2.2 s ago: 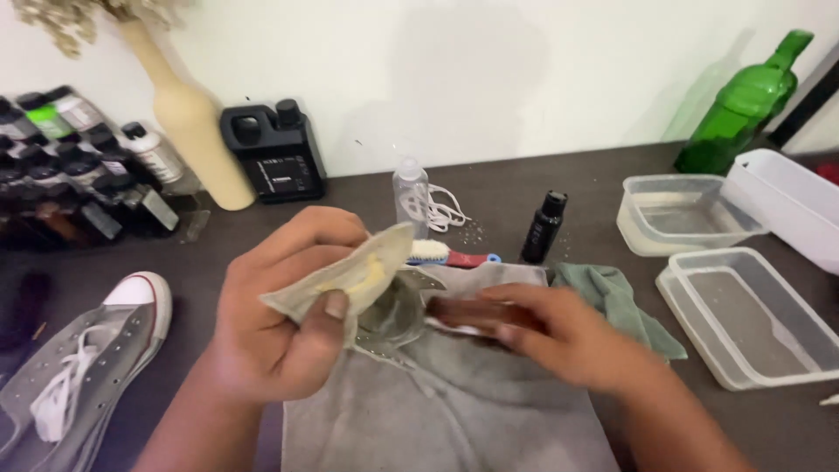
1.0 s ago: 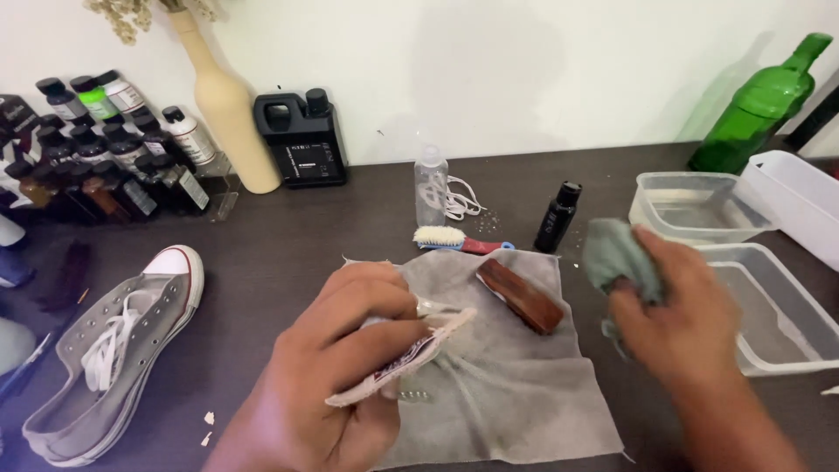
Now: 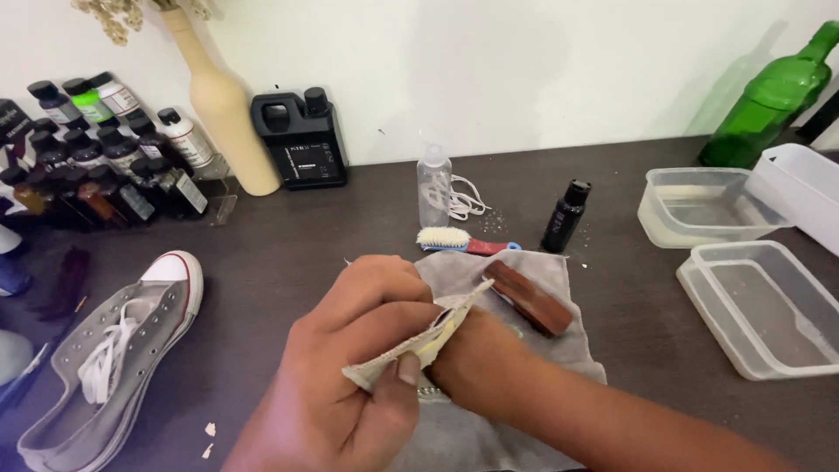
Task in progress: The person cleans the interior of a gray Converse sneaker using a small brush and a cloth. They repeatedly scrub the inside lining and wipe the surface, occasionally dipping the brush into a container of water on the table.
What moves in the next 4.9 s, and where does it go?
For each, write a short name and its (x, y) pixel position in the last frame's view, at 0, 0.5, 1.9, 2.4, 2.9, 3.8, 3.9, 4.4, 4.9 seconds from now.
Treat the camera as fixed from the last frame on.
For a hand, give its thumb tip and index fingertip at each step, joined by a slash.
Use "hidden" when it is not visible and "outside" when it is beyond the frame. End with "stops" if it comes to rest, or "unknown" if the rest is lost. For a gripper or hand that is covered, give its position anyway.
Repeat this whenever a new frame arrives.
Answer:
unlaced gray Converse sneaker: (422, 341) (435, 350) (448, 353) (432, 347) (447, 353) (491, 364) (507, 355) (476, 340) (468, 319)
green cloth: hidden hidden hidden (440, 379) (450, 392) (463, 399) (465, 399) (472, 403) (474, 403)
left hand: (410, 354)/(441, 327) (419, 378)/(453, 333) (436, 374)/(469, 334) (419, 349)/(446, 326) (440, 365)/(467, 329) (470, 394)/(514, 352) (476, 389)/(526, 345) (463, 358)/(495, 331) (455, 337)/(493, 311)
right hand: (437, 349)/(442, 353) (441, 336)/(428, 344) (440, 337)/(431, 339) (450, 355)/(426, 348) (464, 387)/(441, 382) (431, 370)/(420, 369) (438, 372)/(430, 375) (477, 376)/(486, 382) (452, 352)/(459, 356)

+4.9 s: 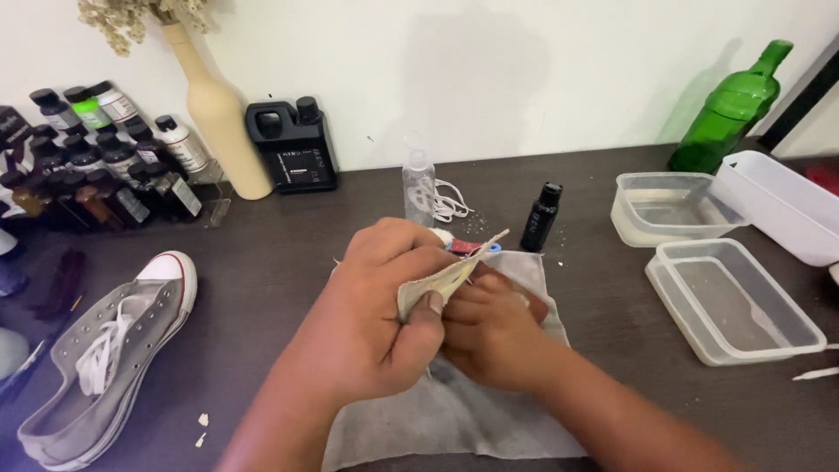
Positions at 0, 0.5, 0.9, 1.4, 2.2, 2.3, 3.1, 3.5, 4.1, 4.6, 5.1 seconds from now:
unlaced gray Converse sneaker: (439, 288) (455, 301) (440, 303) (437, 294) (402, 297) (400, 301) (375, 304) (369, 295) (323, 318) (361, 357) (385, 354)
brown wooden shoe brush: (518, 291) (518, 291) (518, 291) (518, 291) (509, 268) (509, 267) (510, 274) (505, 269) (498, 261) (490, 252) (490, 252)
green cloth: (452, 378) (453, 376) (597, 237) (574, 268) (616, 285) stops
red and blue brush with white bristles: (459, 244) (459, 244) (459, 244) (459, 244) (459, 244) (459, 244) (459, 244) (438, 236) (421, 244) (476, 289) (483, 325)
left hand: (428, 302)/(462, 282) (449, 314)/(475, 285) (428, 299)/(438, 286) (420, 285)/(434, 283) (379, 288)/(399, 284) (376, 288)/(394, 285) (347, 291)/(370, 286) (340, 282)/(358, 288) (224, 300)/(213, 242) (294, 252)/(331, 237) (337, 261)/(371, 246)
right hand: (433, 333)/(439, 336) (460, 362)/(463, 360) (616, 265)/(590, 238) (579, 291)/(570, 266) (523, 282)/(526, 265) (521, 278)/(529, 268) (532, 265)/(541, 275) (450, 259)/(450, 236) (430, 254)/(422, 232) (478, 308)/(482, 278) (484, 336)/(488, 314)

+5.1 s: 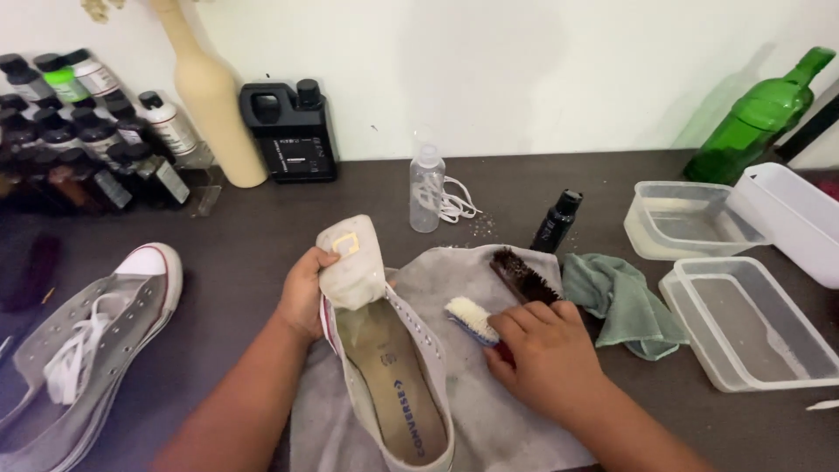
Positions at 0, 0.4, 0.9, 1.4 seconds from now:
unlaced gray Converse sneaker: (383, 361) (380, 351) (378, 344) (383, 350)
green cloth: (621, 302) (592, 281) (627, 296) (627, 296)
right hand: (489, 348)/(494, 324) (574, 284)/(582, 265) (525, 309)/(540, 270) (528, 311)/(541, 274)

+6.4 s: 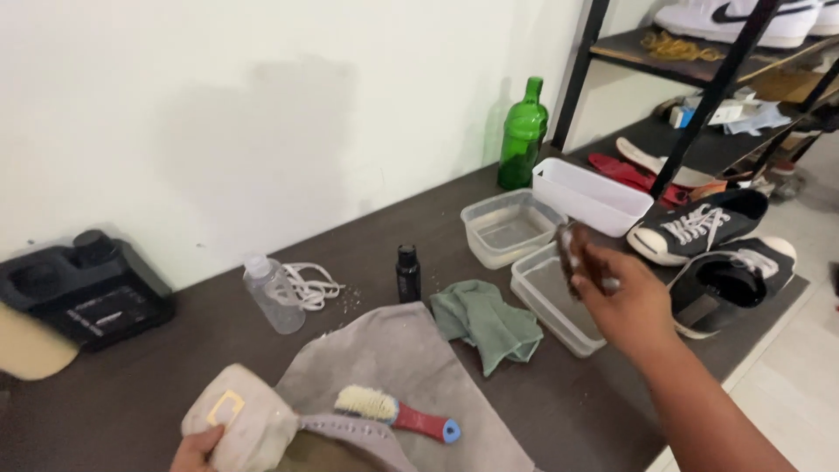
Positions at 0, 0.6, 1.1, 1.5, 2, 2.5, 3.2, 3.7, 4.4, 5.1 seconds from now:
unlaced gray Converse sneaker: (295, 443) outside (297, 467) (288, 468) outside outside outside outside outside outside
brown wooden shoe brush: (578, 260) (449, 306) (311, 468) outside outside outside outside outside outside outside
left hand: (221, 422)/(254, 416) (229, 425)/(248, 402) (226, 428)/(242, 405) (227, 429)/(248, 399) (226, 435)/(250, 395) (236, 432)/(265, 394) (234, 428)/(261, 389) (232, 432)/(260, 390) (227, 432)/(252, 391) (226, 430)/(252, 387)
right hand: (582, 275)/(600, 241) (466, 350)/(463, 295) outside outside outside outside outside outside (406, 393)/(395, 373) outside

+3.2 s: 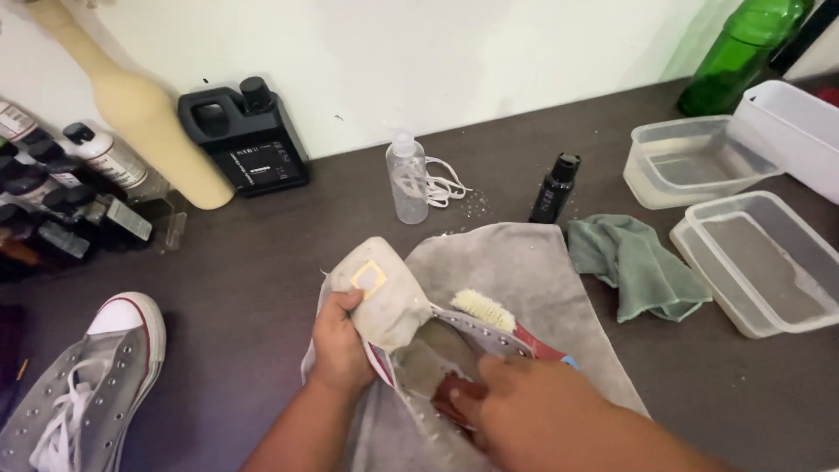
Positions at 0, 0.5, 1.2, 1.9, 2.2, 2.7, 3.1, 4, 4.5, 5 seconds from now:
brown wooden shoe brush: (459, 399) (418, 359) (450, 378) (426, 368) (454, 395) (458, 395) (439, 367) (433, 337) (457, 383) (435, 335)
right hand: (464, 433)/(449, 397) (439, 410)/(412, 360) (542, 311)/(529, 289) (457, 407)/(431, 369) (480, 426)/(453, 390) (469, 425)/(446, 381) (457, 417)/(433, 350) (455, 385)/(429, 329) (474, 416)/(458, 374) (448, 379)/(424, 330)

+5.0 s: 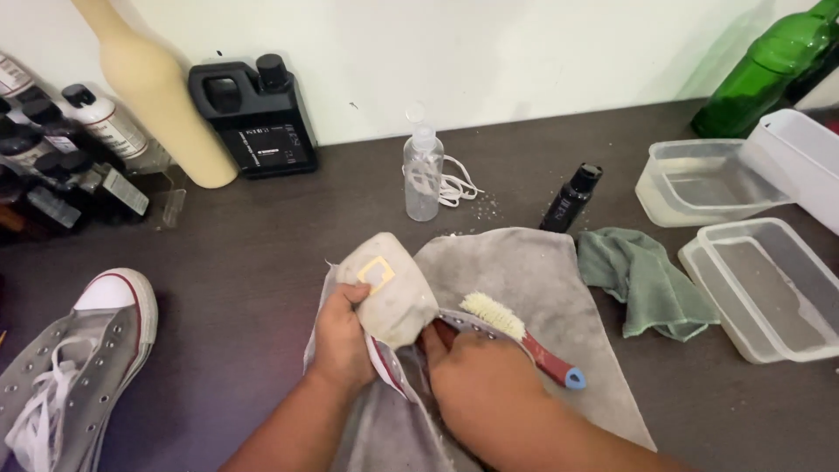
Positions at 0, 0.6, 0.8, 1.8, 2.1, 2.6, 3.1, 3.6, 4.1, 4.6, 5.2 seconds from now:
brown wooden shoe brush: (439, 336) (452, 382) (442, 345) (424, 349) (425, 356) (432, 387) (439, 397) (422, 361) (451, 399) (430, 340) (454, 387)
right hand: (453, 383)/(430, 330) (471, 406)/(457, 369) (467, 389)/(438, 343) (443, 396)/(420, 348) (447, 415)/(423, 361) (451, 428)/(438, 386) (441, 411)/(427, 375) (432, 406)/(418, 356) (458, 421)/(451, 386) (441, 382)/(421, 337) (468, 423)/(458, 384)

